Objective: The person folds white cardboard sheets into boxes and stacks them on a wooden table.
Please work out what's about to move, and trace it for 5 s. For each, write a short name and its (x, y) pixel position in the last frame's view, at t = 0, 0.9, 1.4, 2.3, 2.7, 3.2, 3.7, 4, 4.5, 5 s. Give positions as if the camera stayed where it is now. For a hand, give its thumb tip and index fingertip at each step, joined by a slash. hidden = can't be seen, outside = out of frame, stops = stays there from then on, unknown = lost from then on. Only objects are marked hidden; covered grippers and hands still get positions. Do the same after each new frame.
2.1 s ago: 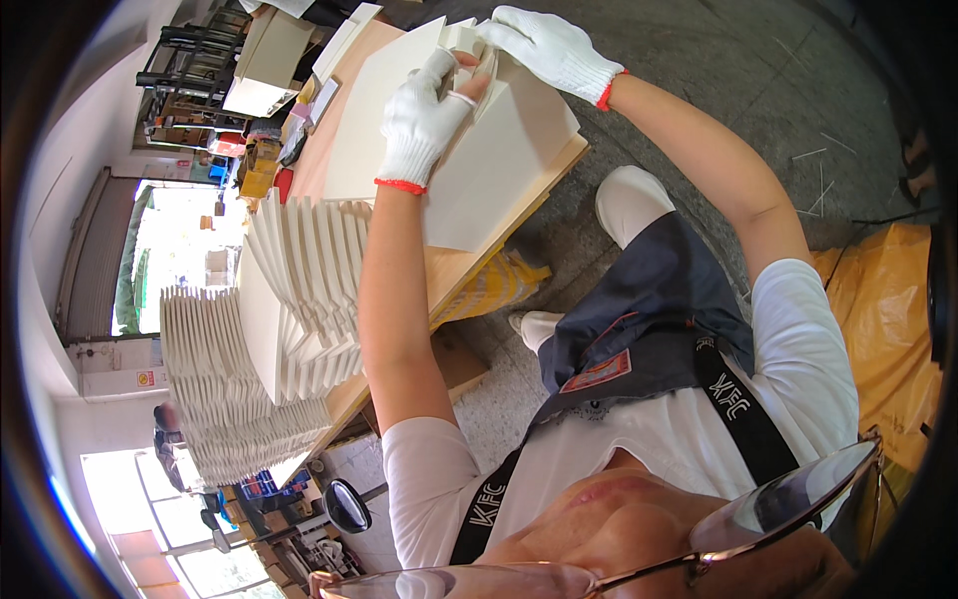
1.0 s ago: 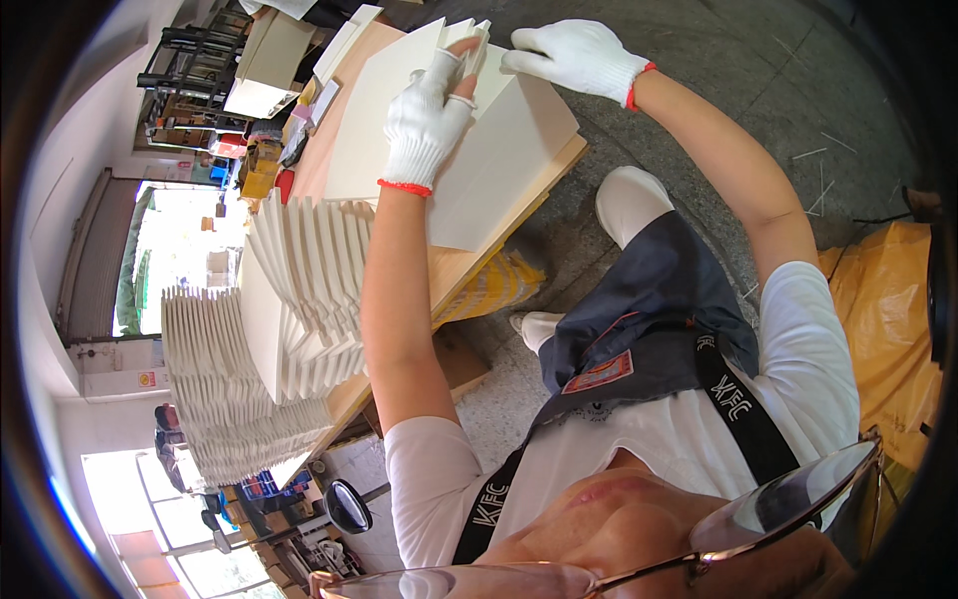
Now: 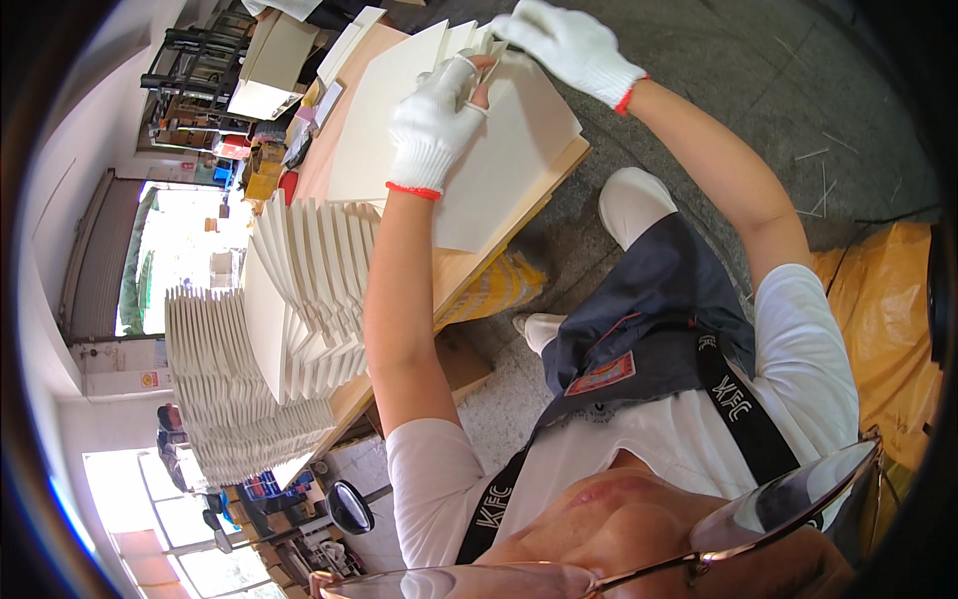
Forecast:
fanned bundle of white cardboard sheets: (395, 108) (480, 163) (267, 293) (256, 293) stops
left hand: (488, 90)/(481, 58) (424, 236)/(455, 204) (244, 343)/(242, 322) (247, 339)/(244, 326) (275, 391)/(279, 364) (452, 101)/(449, 84) (468, 100)/(462, 73) (483, 104)/(464, 71) (472, 97)/(456, 65) (474, 99)/(464, 72)
right hand: (504, 29)/(517, 36) (609, 62)/(593, 74) (577, 108)/(535, 120) (589, 117)/(554, 132) (608, 109)/(580, 123) (505, 65)/(545, 60) (471, 38)/(496, 53) (483, 33)/(491, 47) (483, 39)/(497, 47) (484, 38)/(498, 45)

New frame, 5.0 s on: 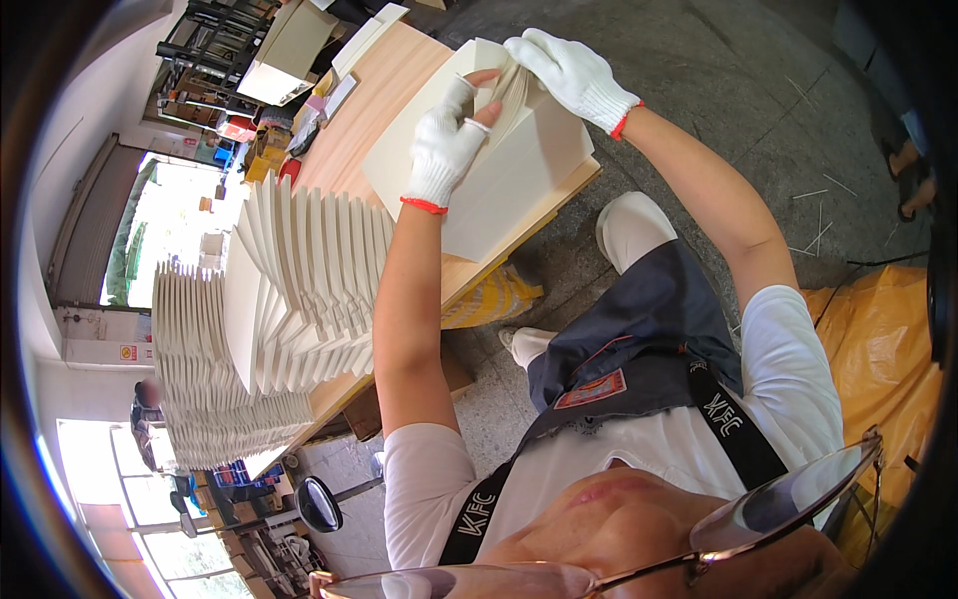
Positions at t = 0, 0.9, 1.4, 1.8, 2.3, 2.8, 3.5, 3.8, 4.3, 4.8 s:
left hand: (497, 108)/(490, 79) (502, 110)/(504, 77) (502, 109)/(506, 84) (511, 113)/(512, 81) (500, 96)/(494, 64) (491, 96)/(490, 68) (512, 111)/(499, 85) (501, 101)/(500, 74) (505, 103)/(508, 75) (513, 109)/(511, 85)
right hand: (516, 49)/(526, 57) (520, 54)/(521, 59) (526, 64)/(536, 58) (535, 59)/(547, 68) (536, 64)/(543, 77) (533, 76)/(548, 68) (524, 55)/(540, 66) (521, 57)/(533, 63) (537, 65)/(555, 70) (526, 57)/(537, 62)

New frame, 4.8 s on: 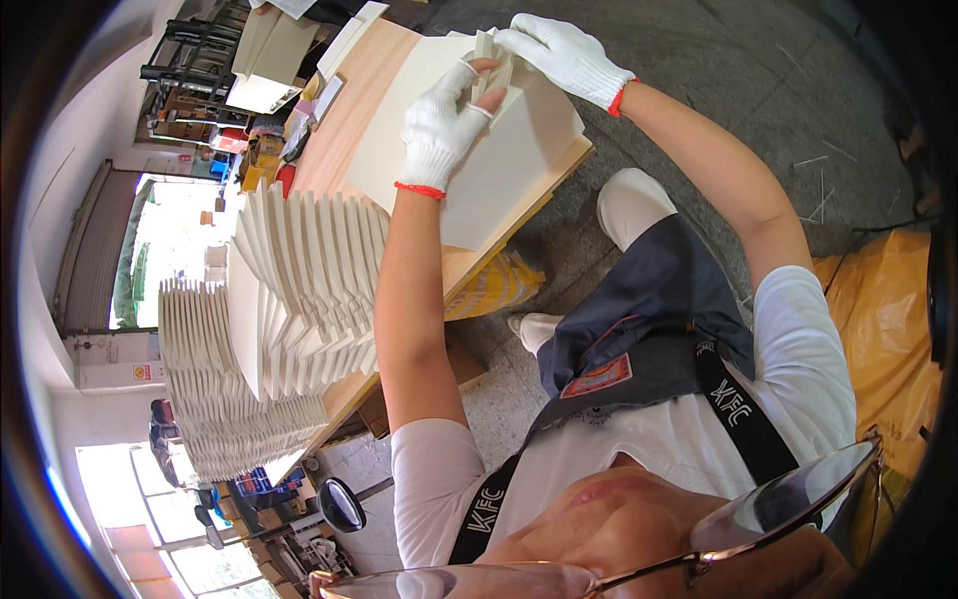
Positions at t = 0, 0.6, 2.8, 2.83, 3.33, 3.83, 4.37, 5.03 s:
right hand: (504, 40)/(516, 45) (523, 69)/(546, 66) (507, 46)/(516, 51) (508, 45)/(517, 51) (512, 60)/(518, 49) (512, 49)/(520, 53) (521, 69)/(536, 62) (506, 45)/(514, 55)

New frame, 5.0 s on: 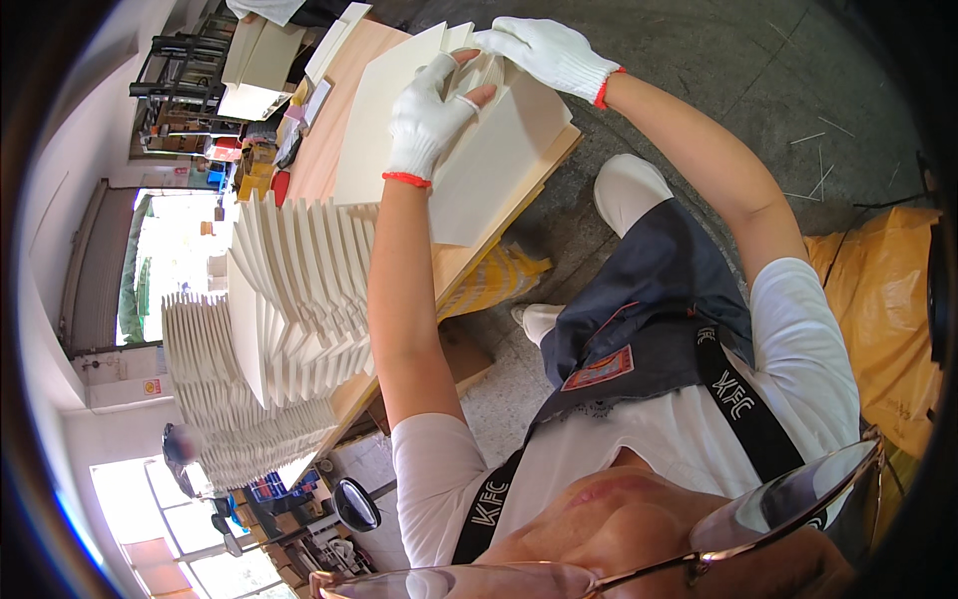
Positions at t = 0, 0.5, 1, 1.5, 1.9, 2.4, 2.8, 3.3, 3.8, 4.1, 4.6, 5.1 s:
fanned bundle of white cardboard sheets: (395, 114) (396, 115) (395, 117) (395, 114) (393, 113) (396, 112) (397, 113) (408, 119) (484, 160) (381, 189) (228, 298) (229, 312)
left hand: (489, 91)/(472, 59) (476, 84)/(471, 54) (477, 83)/(474, 57) (485, 88)/(474, 69) (483, 94)/(474, 66) (471, 83)/(477, 55) (491, 94)/(483, 64) (524, 133)/(494, 93) (433, 232)/(462, 201) (332, 279)/(339, 246) (216, 333)/(214, 325) (219, 358)/(225, 341)
right hand: (486, 39)/(496, 48) (489, 41)/(500, 47) (496, 47)/(515, 47) (490, 42)/(491, 42) (492, 44)/(505, 48) (496, 41)/(510, 50) (497, 42)/(508, 48) (482, 54)/(478, 69) (618, 68)/(606, 79) (627, 63)/(593, 95) (613, 99)/(589, 131) (606, 98)/(583, 129)

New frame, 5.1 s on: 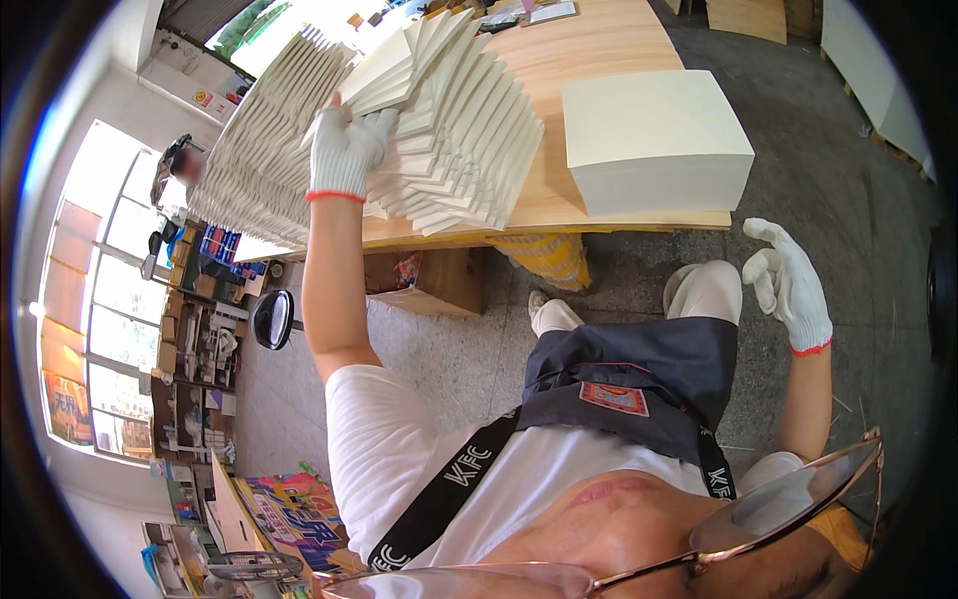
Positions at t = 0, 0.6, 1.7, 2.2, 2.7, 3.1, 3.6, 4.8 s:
fanned bundle of white cardboard sheets: (382, 75) (407, 72) stops
left hand: (335, 98)/(350, 92) (687, 122)/(698, 107) (709, 129)/(719, 110) (708, 140)/(717, 121) (709, 149)/(716, 126) (709, 132)/(726, 115) (708, 142)/(717, 127) (712, 138)/(721, 120)
right hand: (781, 228)/(747, 228) (749, 140)/(764, 160) (742, 118)/(740, 113) (745, 118)/(743, 115) (743, 128)/(738, 115) (746, 142)/(761, 155) (747, 117)/(745, 124) (742, 116)/(742, 130)

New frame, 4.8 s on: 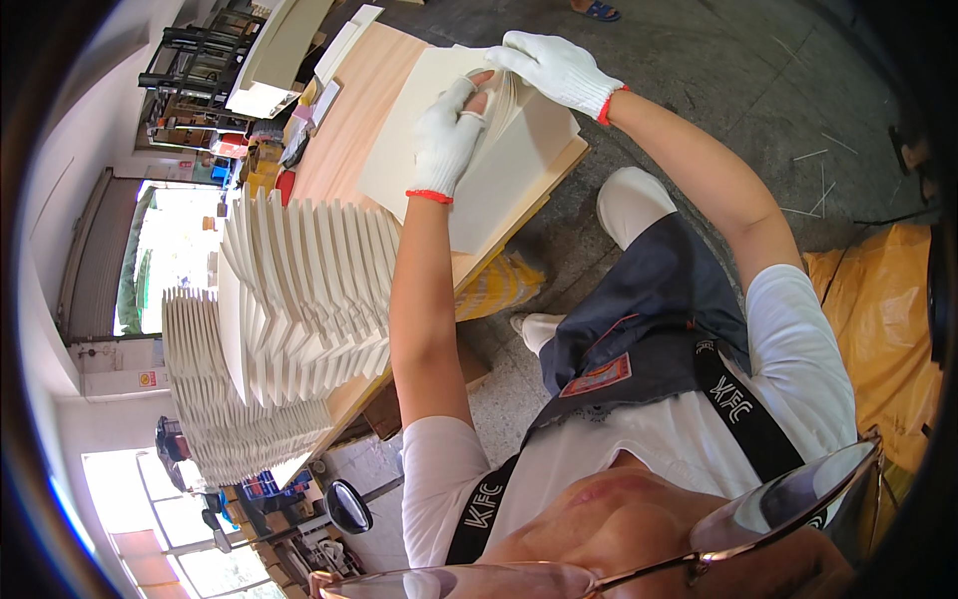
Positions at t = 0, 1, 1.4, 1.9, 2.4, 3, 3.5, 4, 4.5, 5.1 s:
right hand: (495, 56)/(511, 63) (505, 56)/(517, 59) (510, 72)/(523, 59) (504, 58)/(510, 62) (508, 61)/(510, 60) (511, 66)/(516, 62) (510, 62)/(517, 65) (514, 77)/(523, 66) (508, 63)/(509, 65) (510, 63)/(513, 66)

